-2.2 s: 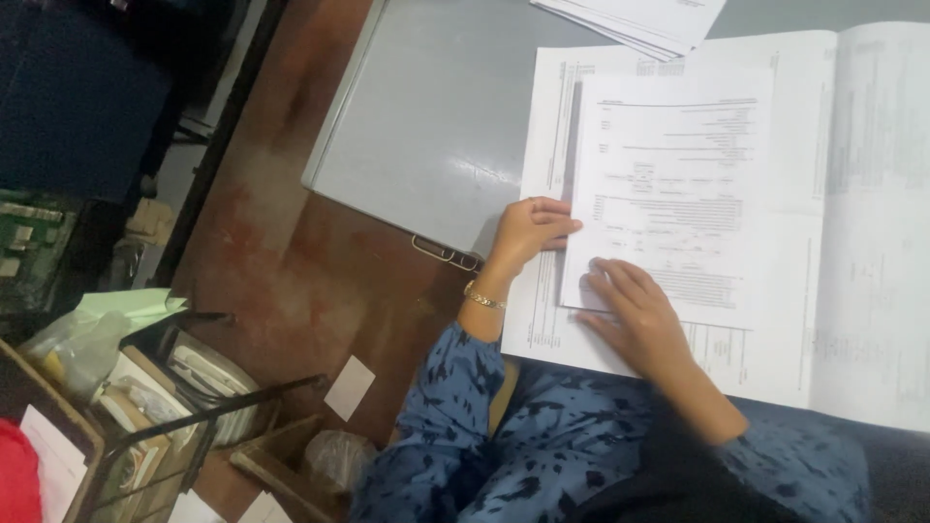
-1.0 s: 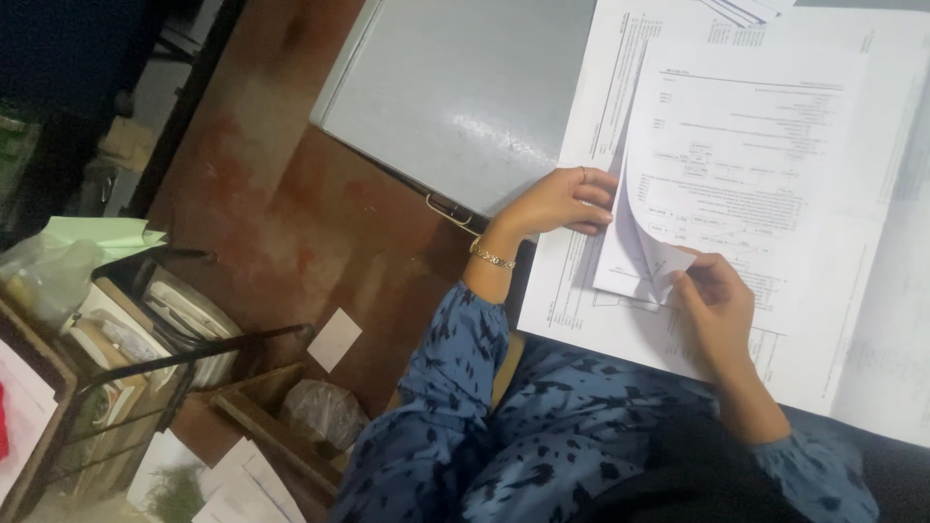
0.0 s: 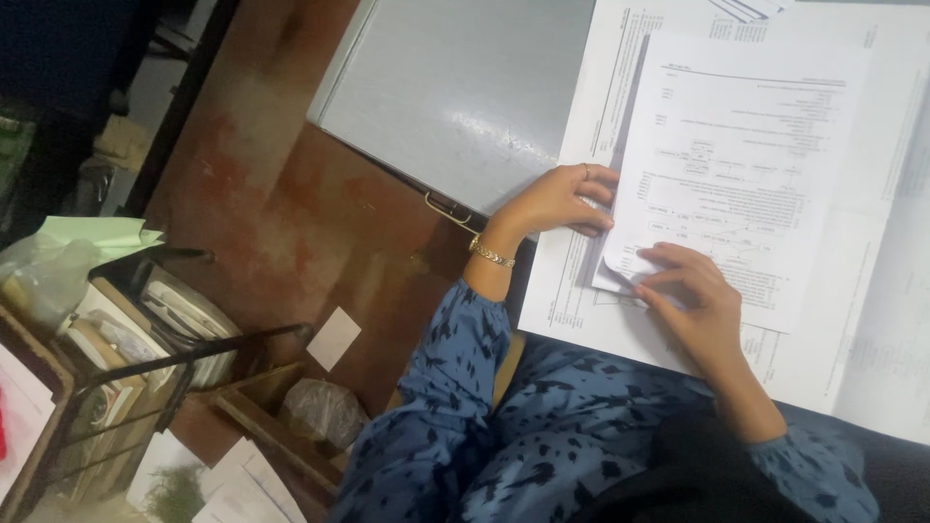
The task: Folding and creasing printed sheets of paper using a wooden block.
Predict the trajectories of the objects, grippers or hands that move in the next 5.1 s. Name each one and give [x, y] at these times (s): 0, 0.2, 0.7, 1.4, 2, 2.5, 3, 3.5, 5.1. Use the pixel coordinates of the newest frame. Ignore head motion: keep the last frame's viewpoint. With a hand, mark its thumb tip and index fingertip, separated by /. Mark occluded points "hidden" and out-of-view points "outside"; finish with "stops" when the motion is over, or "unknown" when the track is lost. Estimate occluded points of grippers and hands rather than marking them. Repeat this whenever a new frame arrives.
small folded set of printed sheets: [731, 182] [728, 178] [695, 171] [707, 168] [707, 168] [709, 167] [726, 173] [841, 234] hidden
large set of printed sheets with diagrams: [883, 225] [883, 225] [883, 225] [883, 225] [883, 225] [883, 225] [883, 225] [883, 225] [903, 242]
left hand: [616, 231]/[621, 180] [623, 229]/[622, 179] [622, 227]/[623, 176] [627, 229]/[622, 175] [609, 227]/[628, 180] [618, 206]/[622, 181] [624, 199]/[610, 181] [614, 191]/[607, 147] [732, 307]/[740, 267]
right hand: [631, 288]/[643, 284] [630, 295]/[642, 286] [629, 296]/[636, 283] [626, 293]/[632, 281] [625, 294]/[630, 281] [624, 294]/[629, 281] [659, 285]/[661, 273] [764, 299]/[805, 258] outside

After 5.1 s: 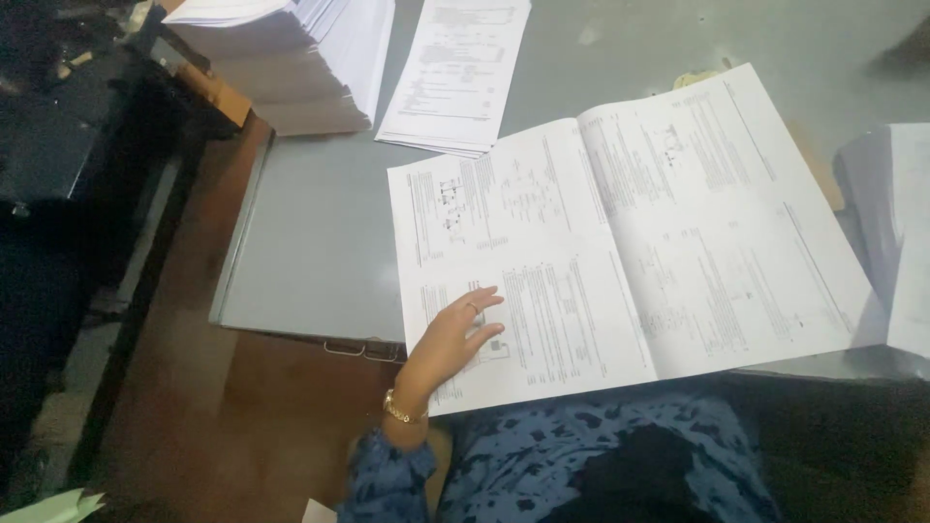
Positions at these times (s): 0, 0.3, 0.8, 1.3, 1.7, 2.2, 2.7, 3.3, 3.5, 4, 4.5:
large set of printed sheets with diagrams: [616, 244] [614, 246] [604, 279] [615, 272] [590, 235] [569, 259] [562, 276] [571, 272] stops
left hand: [501, 327]/[503, 299] [572, 290]/[574, 255] [568, 308]/[568, 268] [585, 299]/[586, 262] [570, 273]/[563, 245] [433, 360]/[435, 369] [428, 290]/[426, 276] [439, 285]/[439, 268] stops
right hand: [912, 364]/[889, 358] [777, 368]/[732, 417] [806, 371]/[813, 414] [839, 350]/[830, 315] [582, 374]/[539, 349] [575, 366]/[535, 352] [552, 391]/[512, 380] [516, 409]/[482, 395] [516, 409]/[481, 397] [512, 414]/[475, 401] [507, 417]/[471, 400]

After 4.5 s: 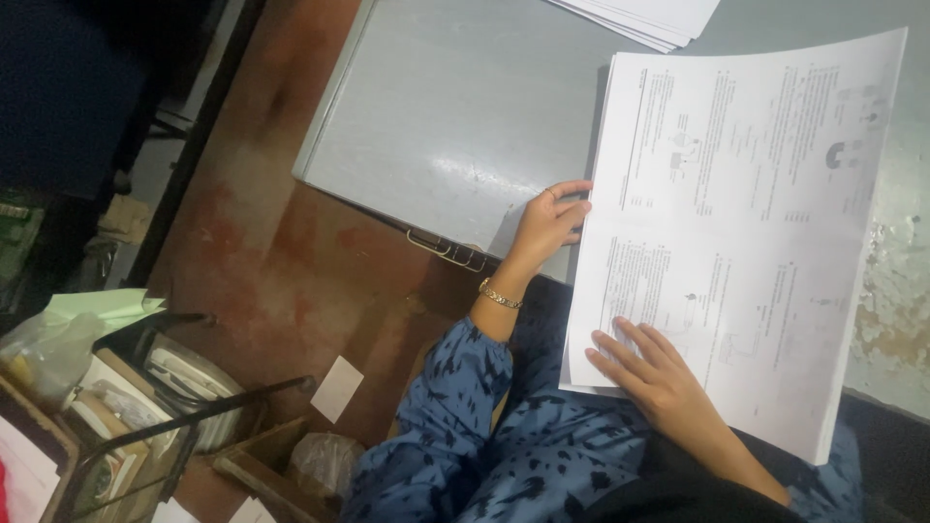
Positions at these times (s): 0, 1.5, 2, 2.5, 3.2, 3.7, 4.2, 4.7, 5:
large set of printed sheets with diagrams: [727, 232] [728, 234] [725, 234] [725, 235] [719, 240] [692, 242] [704, 238] [716, 240] [742, 202]
left hand: [589, 205]/[592, 187] [597, 223]/[591, 181] [594, 222]/[591, 181] [594, 221]/[591, 181] [587, 220]/[581, 173] [573, 214]/[560, 171] [580, 209]/[564, 168] [585, 211]/[568, 171] [597, 174]/[586, 130]
right hand: [618, 377]/[590, 352] [612, 378]/[586, 350] [611, 374]/[583, 350] [609, 374]/[580, 350] [684, 331]/[695, 281] [787, 299]/[793, 258] [799, 324]/[820, 285] [821, 324]/[842, 288] [860, 278]/[871, 250]

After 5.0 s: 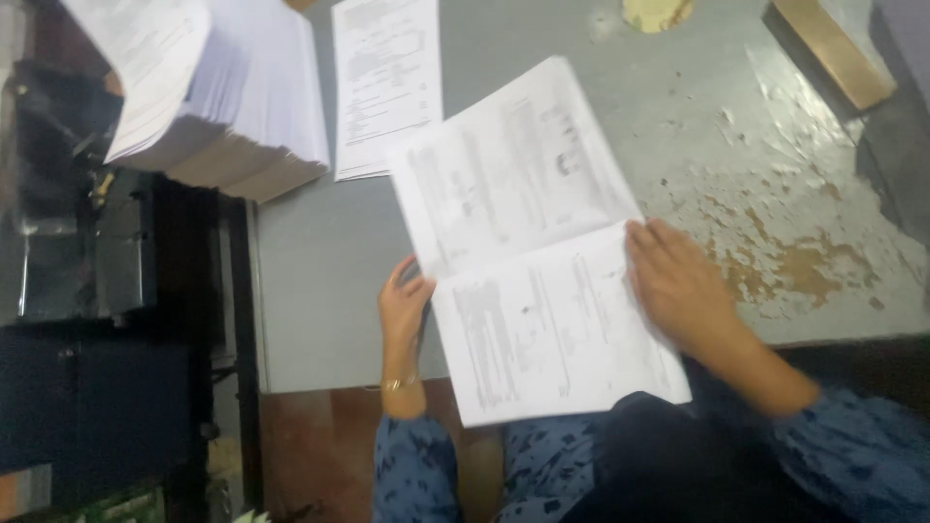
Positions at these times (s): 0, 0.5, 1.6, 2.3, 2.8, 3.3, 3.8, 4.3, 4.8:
large set of printed sheets with diagrams: [532, 250] [521, 182] [511, 187] [512, 186] [512, 186] [527, 185] [522, 190] stops
left hand: [435, 283]/[412, 256] [430, 210]/[419, 181] [425, 217]/[418, 190] [424, 217]/[418, 193] [424, 217]/[417, 191] [454, 211]/[459, 192] [596, 204]/[600, 168] [592, 207]/[611, 165] [646, 210]/[613, 164]
right hand: [629, 270]/[624, 243] [630, 181]/[625, 175] [607, 178]/[603, 169] [611, 164]/[602, 158] [636, 170]/[611, 157] [634, 171]/[620, 162] [636, 163]/[626, 155] [636, 168]/[618, 160] [664, 283]/[650, 262]

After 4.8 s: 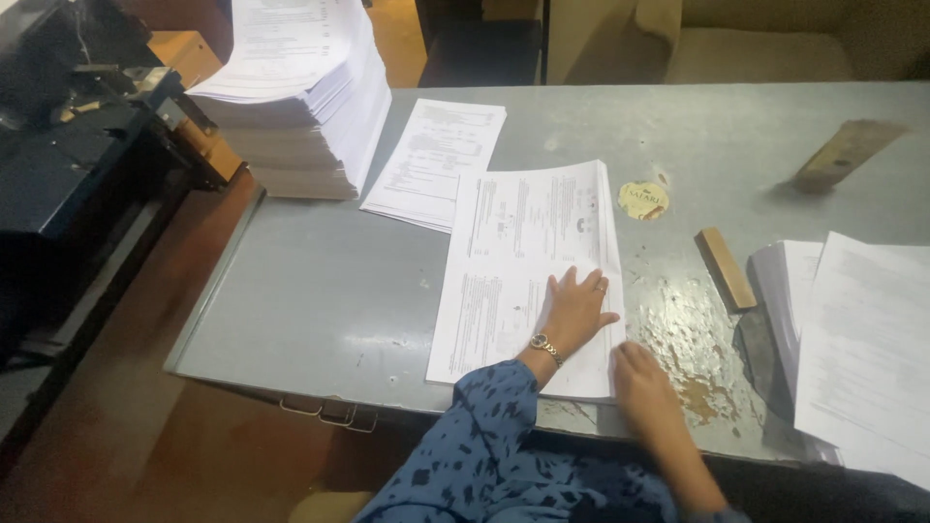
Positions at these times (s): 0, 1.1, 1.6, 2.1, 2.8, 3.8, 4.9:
large set of printed sheets with diagrams: [530, 273] [529, 311] [529, 308] [529, 307] [525, 297] [523, 297] [511, 263]
left hand: [618, 317]/[603, 278] [590, 388]/[604, 336] [608, 393]/[604, 341] [609, 387]/[608, 328] [610, 380]/[603, 308] [602, 390]/[603, 309] [591, 329]/[587, 257]
right hand: [618, 374]/[612, 355] [608, 354]/[617, 324] [621, 290]/[631, 266] [640, 233]/[637, 217] [612, 340]/[613, 336] [605, 441]/[606, 440] [605, 317]/[600, 316]

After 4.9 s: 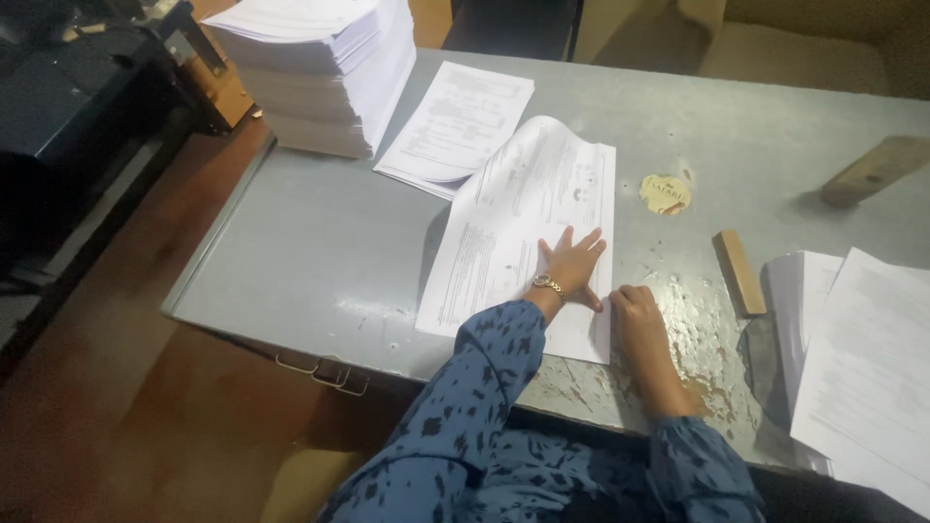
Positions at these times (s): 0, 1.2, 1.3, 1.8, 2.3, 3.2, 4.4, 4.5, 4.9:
large set of printed sheets with diagrams: [526, 240] [528, 236] [526, 242] [530, 299] [526, 299] [527, 301] [532, 272] stops
left hand: [601, 315]/[605, 242] [609, 314]/[608, 239] [602, 322]/[605, 244] [582, 389]/[599, 345] [586, 391]/[601, 350] [582, 388]/[598, 347] [559, 393]/[558, 346] stops
right hand: [615, 305]/[610, 303] [620, 383]/[612, 374] [616, 388]/[613, 381] [595, 374]/[594, 374] [615, 341]/[613, 344] [664, 270]/[665, 271] [569, 385]/[558, 349] [566, 379]/[558, 348] [571, 372]/[571, 339]

